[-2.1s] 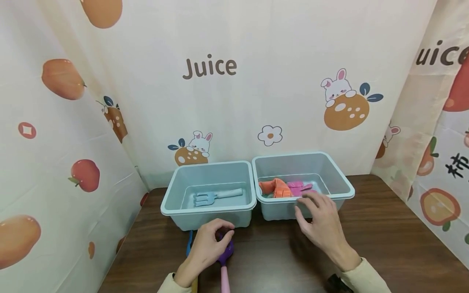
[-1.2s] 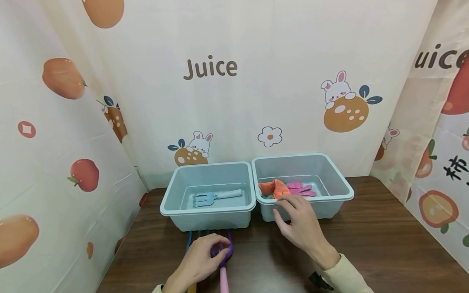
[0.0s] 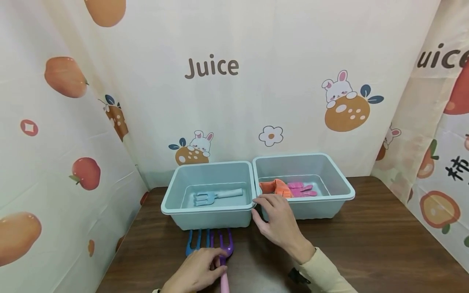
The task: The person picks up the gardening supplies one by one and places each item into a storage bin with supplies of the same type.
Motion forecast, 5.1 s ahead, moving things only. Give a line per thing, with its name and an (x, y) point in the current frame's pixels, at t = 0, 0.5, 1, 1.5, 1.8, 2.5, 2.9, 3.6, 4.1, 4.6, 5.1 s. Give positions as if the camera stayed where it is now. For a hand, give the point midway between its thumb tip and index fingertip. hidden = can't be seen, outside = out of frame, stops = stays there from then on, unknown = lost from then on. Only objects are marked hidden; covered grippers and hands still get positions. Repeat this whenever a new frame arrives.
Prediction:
purple hand rake with pink handle: (223, 260) (223, 260) (224, 259) (228, 260) (231, 260) (228, 255) (229, 255) (228, 252) (228, 250) (225, 246) (222, 246)
left hand: (228, 267) (230, 267) (230, 272) (225, 272) (227, 271) (225, 264) (226, 264) (226, 260) (224, 258) (224, 255) (221, 255)

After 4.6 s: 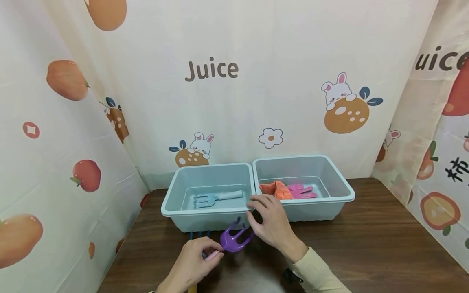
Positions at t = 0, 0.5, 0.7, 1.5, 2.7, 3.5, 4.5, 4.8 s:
purple hand rake with pink handle: (224, 247) (221, 248) (218, 248) (214, 249) (207, 237) (206, 216) (208, 205) (206, 201)
left hand: (223, 257) (220, 257) (218, 256) (211, 258) (206, 246) (206, 223) (208, 213) (205, 209)

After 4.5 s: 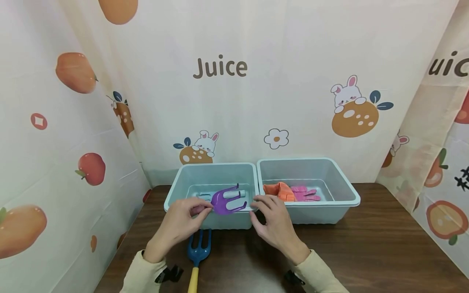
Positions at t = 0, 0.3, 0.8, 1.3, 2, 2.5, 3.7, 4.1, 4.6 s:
purple hand rake with pink handle: (213, 205) (212, 200) (213, 197) (212, 195) (217, 192) (218, 190) (226, 207) stops
left hand: (211, 212) (209, 208) (209, 203) (208, 200) (213, 196) (214, 194) (211, 194) (210, 190) (210, 194)

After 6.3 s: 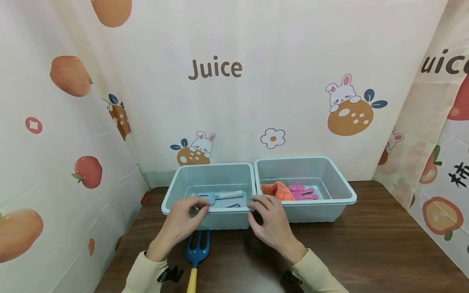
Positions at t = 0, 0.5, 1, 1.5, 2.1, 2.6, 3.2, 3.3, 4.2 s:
left hand: (209, 209) (207, 214) (205, 225) (205, 238) (204, 247) (204, 257) (203, 264) (204, 264) (203, 270)

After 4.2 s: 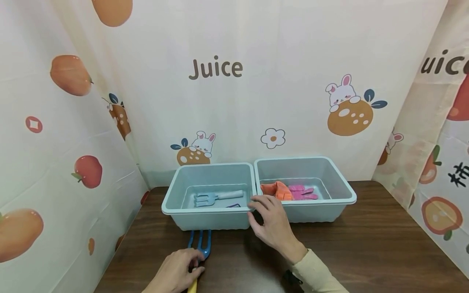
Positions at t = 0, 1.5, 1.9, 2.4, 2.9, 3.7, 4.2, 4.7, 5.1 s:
blue hand rake with yellow handle: (197, 262) (204, 261) (202, 261) (202, 261) (202, 262) (203, 261) (200, 259) (198, 255) (198, 249)
left hand: (204, 269) (203, 269) (202, 266) (201, 267) (199, 270) (200, 267) (198, 266) (196, 261) (195, 256)

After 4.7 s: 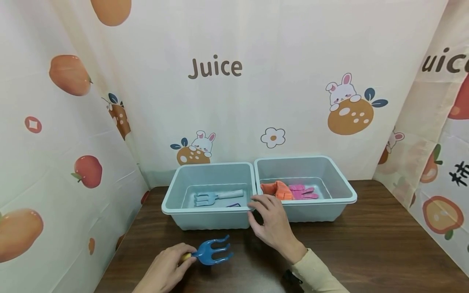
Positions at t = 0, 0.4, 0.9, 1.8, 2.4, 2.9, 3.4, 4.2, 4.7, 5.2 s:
blue hand rake with yellow handle: (198, 255) (197, 249) (196, 244) (195, 238) (192, 235) (192, 232) (192, 226) (192, 218) (195, 212) (198, 207)
left hand: (196, 261) (195, 255) (194, 249) (193, 243) (190, 239) (190, 237) (189, 231) (190, 222) (194, 214) (197, 208)

